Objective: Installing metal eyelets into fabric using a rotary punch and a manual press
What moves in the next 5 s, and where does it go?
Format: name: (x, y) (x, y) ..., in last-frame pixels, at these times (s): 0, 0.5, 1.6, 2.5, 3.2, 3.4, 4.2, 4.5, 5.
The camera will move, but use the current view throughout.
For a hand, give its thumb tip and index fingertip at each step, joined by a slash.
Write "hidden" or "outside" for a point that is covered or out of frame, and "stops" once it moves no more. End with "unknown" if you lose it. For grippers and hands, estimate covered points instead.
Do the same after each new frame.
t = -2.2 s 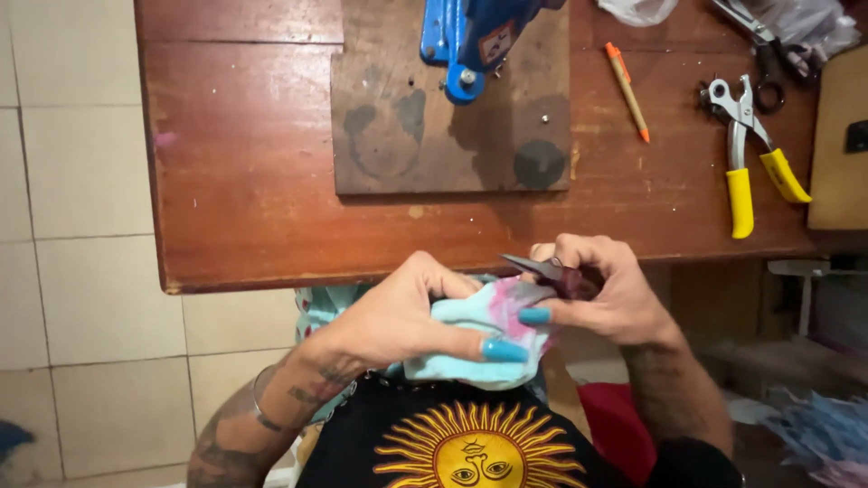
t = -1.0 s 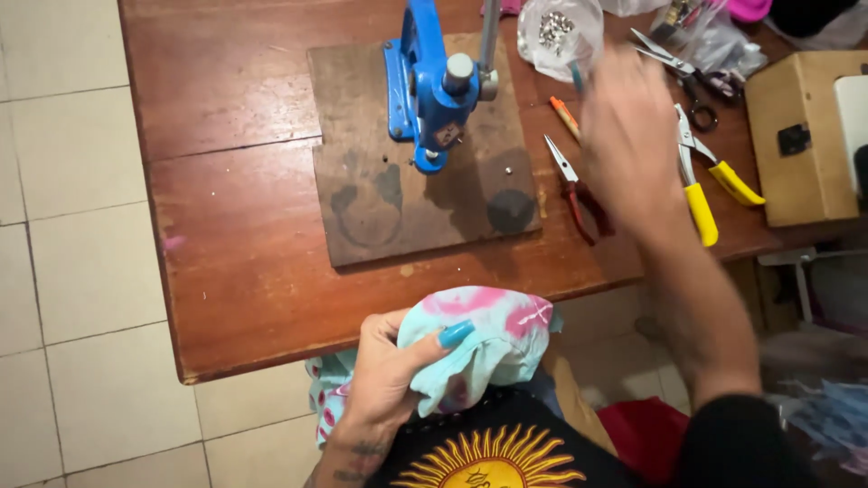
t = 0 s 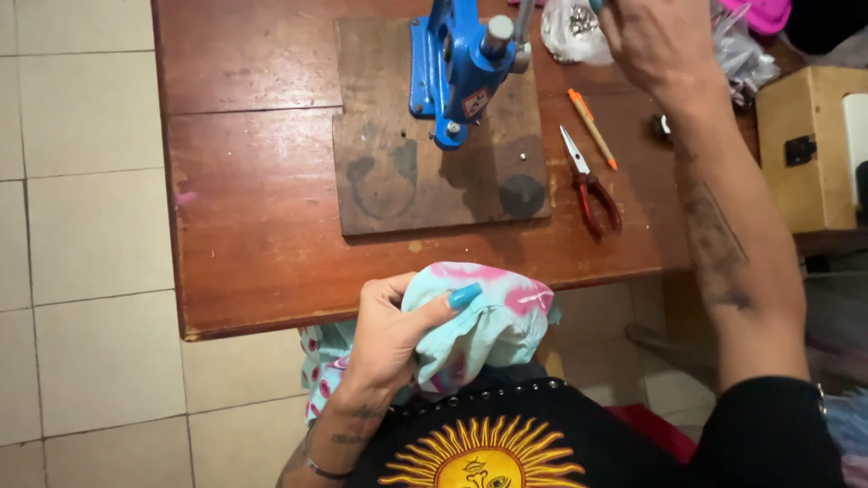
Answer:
light blue and pink painted fabric: (475, 325) (477, 314) (463, 327) (454, 323) (451, 325) (452, 329) (472, 332) (482, 341) (488, 330)
left hand: (468, 300)/(469, 289) (493, 279)/(471, 293) (479, 277)/(461, 288) (475, 273)/(460, 282) (476, 287)/(465, 285) (476, 293)/(465, 289) (474, 292)/(463, 304) (479, 300)/(465, 305) (473, 306)/(468, 313)
right hand: outside/(618, 6) (536, 274)/(517, 269) (501, 267)/(493, 262) (482, 257)/(481, 264) (473, 270)/(485, 266) (471, 282)/(485, 273) (499, 304)/(501, 292) (497, 301)/(503, 298) (499, 299)/(501, 302)

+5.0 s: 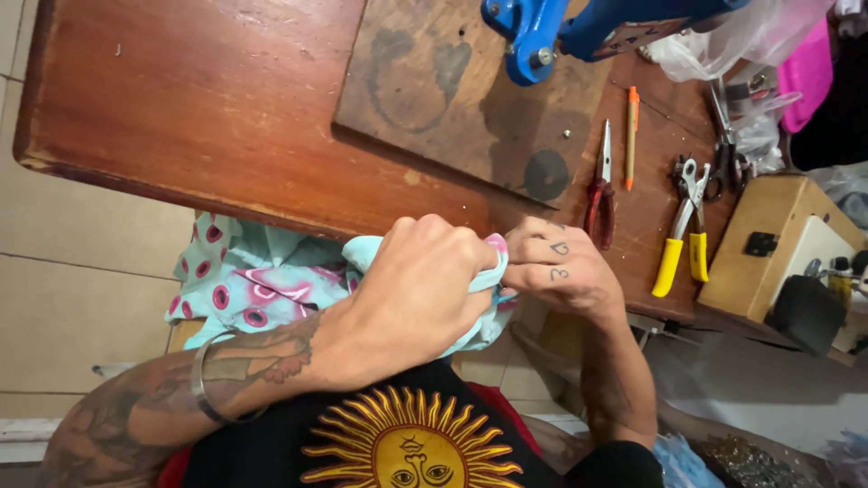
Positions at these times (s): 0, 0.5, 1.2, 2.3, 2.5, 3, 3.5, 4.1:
light blue and pink painted fabric: (481, 314) (466, 330) (475, 326) (454, 220) (451, 204) (450, 200) (453, 205) (456, 205)
small silver stud cap: hidden hidden (524, 297) (542, 77) (538, 67) (527, 73) (527, 78) (537, 73)
left hand: (476, 282)/(466, 288) (477, 299)/(474, 305) (514, 316)/(511, 297) (534, 30)/(521, 39) (541, 10)/(527, 19) (510, 18)/(500, 19) (518, 19)/(505, 22) (525, 25)/(511, 11)
right hand: (514, 287)/(501, 287) (501, 309)/(487, 308) (563, 279)/(506, 243) (596, 48)/(608, 46) (588, 40)/(600, 38) (562, 46)/(596, 36) (567, 47)/(593, 39) (571, 36)/(598, 43)

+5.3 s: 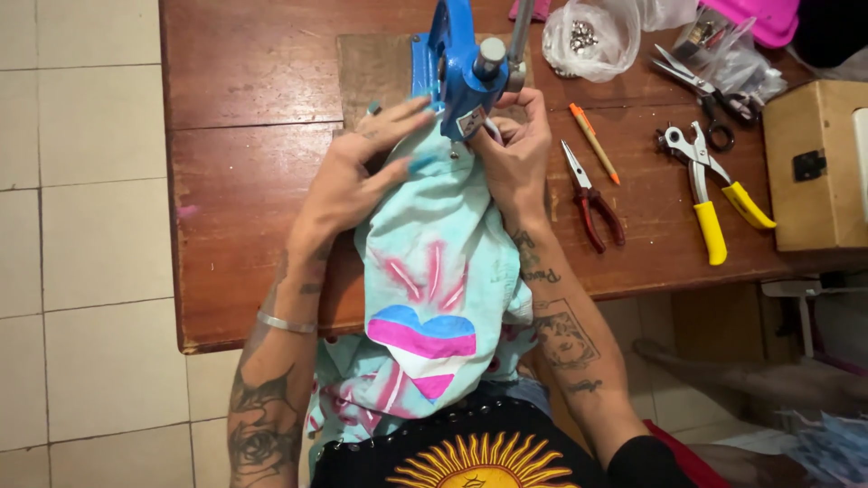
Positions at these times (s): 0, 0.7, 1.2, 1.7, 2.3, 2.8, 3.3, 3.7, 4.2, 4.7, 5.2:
light blue and pink painted fabric: (437, 274) (433, 275) (441, 281) (437, 287) (429, 284) (429, 287) (438, 296) (448, 284) (444, 281) (458, 334) (493, 413)
metal lever of the blue hand press: (522, 24) (522, 24) (471, 76) hidden (394, 294) (415, 293) (496, 97) (516, 49) stops
small silver stud cap: (454, 155) (450, 156) (447, 162) (448, 164) (443, 158) (444, 155) (444, 164) (451, 192) (460, 230) (469, 270) (510, 432)
left hand: (422, 160)/(432, 110) (443, 166)/(446, 136) (440, 174)/(443, 142) (438, 180)/(444, 143) (439, 178)/(445, 141) (439, 176)/(444, 144) (438, 181)/(444, 140) (428, 187)/(397, 127) (412, 147)/(412, 152) (444, 246)/(453, 251) (488, 355)/(496, 359)

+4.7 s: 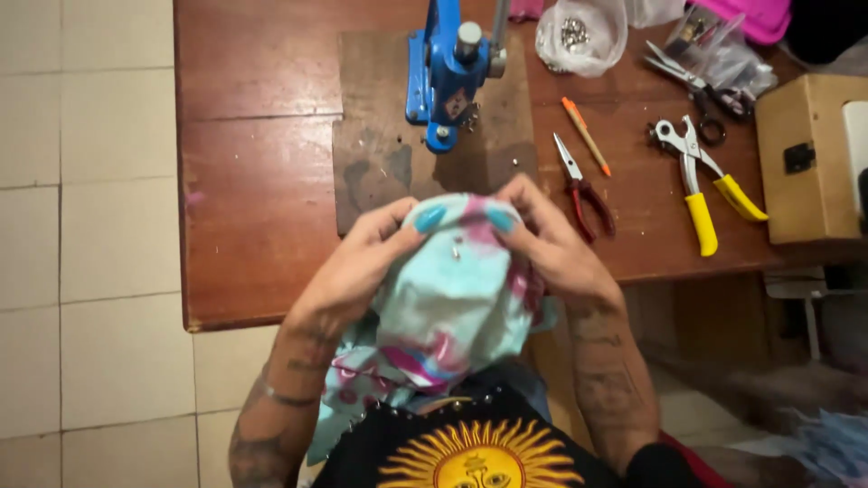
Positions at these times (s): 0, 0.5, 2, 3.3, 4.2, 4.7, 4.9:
light blue and pink painted fabric: (445, 301) (472, 366) (460, 303) (443, 314) (454, 323) stops
small silver stud cap: (457, 241) (483, 379) (432, 297) (430, 304) (436, 301) stops
left hand: (432, 216)/(442, 223) (463, 303)/(473, 313) (431, 245)/(430, 250) (348, 268)/(357, 283) (423, 237)/(443, 236) (435, 212)/(438, 211) (433, 210)/(437, 209)
right hand: (496, 206)/(493, 203) (522, 315)/(500, 323) (537, 191)/(535, 178) (479, 106)/(498, 109) (429, 234)/(426, 209) (422, 254)/(419, 189) (436, 248)/(436, 186)

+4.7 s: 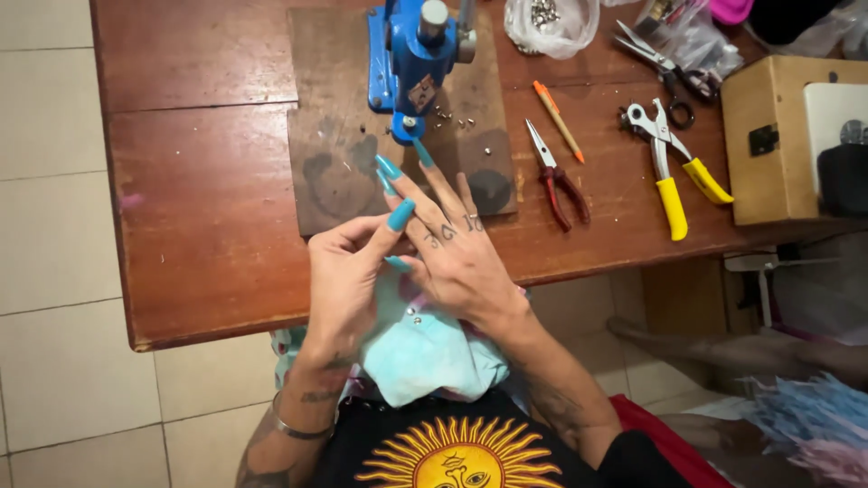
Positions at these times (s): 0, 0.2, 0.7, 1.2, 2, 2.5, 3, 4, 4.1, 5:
light blue and pink painted fabric: (427, 346) (427, 346) (427, 346) (427, 346) (427, 346) (423, 322) (426, 357) stops
red-handled needle-nose pliers: (552, 169) (552, 169) (554, 170) (571, 234) (503, 268) (533, 239) (485, 219) (500, 282) (500, 284) (519, 278)
small silver rivet post: hidden hidden hidden (427, 279) (429, 300) (475, 238) (421, 223) hidden hidden hidden
small silver stud cap: (411, 310) (411, 310) (411, 310) (411, 310) (409, 312) (407, 313) (409, 323) (412, 347) (413, 348) hidden
left hand: (404, 216)/(408, 215) (402, 215)/(406, 213) (424, 246)/(423, 238) (430, 282)/(433, 279) (429, 299)/(433, 301) (365, 261)/(343, 250) (410, 306)/(403, 283) (417, 288)/(400, 269) (421, 289)/(403, 270) (454, 340)/(440, 335)
right hand: (392, 265)/(385, 194) (407, 257)/(403, 190) (539, 190)/(579, 180) (556, 213)/(572, 234) (514, 240)/(548, 249) (528, 236)/(567, 246) (501, 226)/(517, 216) (504, 288)/(538, 270) (503, 289)/(541, 269) (519, 284)/(556, 278)

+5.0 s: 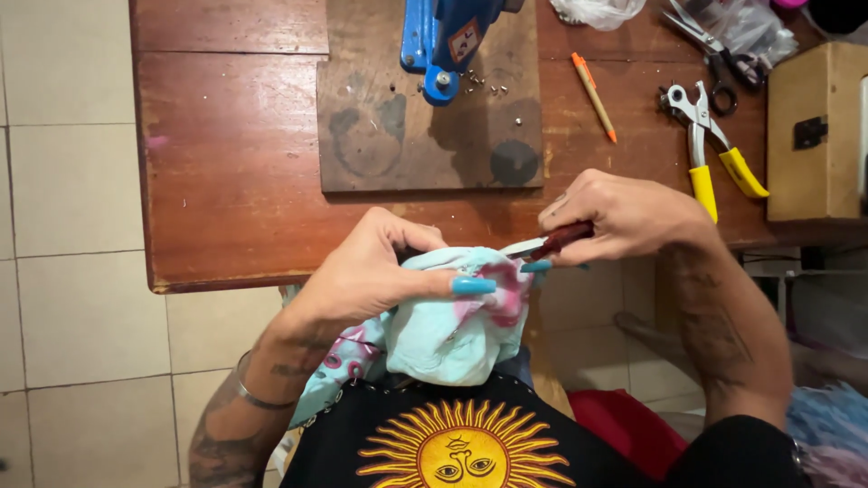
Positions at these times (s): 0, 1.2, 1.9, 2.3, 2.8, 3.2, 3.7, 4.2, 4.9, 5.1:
light blue and pink painted fabric: (448, 319) (446, 299) (443, 311) (444, 306) (443, 302) (440, 307) (430, 306) (444, 338) (455, 347) (454, 349)
red-handled needle-nose pliers: (548, 243) (584, 149) (577, 139) stops
left hand: (476, 299)/(462, 294) (417, 248)/(399, 254) (431, 273)/(409, 287) (439, 257)/(419, 264) (436, 250)/(418, 257) (434, 262)/(418, 268) (430, 261)/(419, 269) (461, 289)/(445, 290) (459, 297)/(445, 297) (455, 295)/(444, 297)
right hand: (543, 255)/(581, 252) (579, 164)/(605, 171) outside unknown

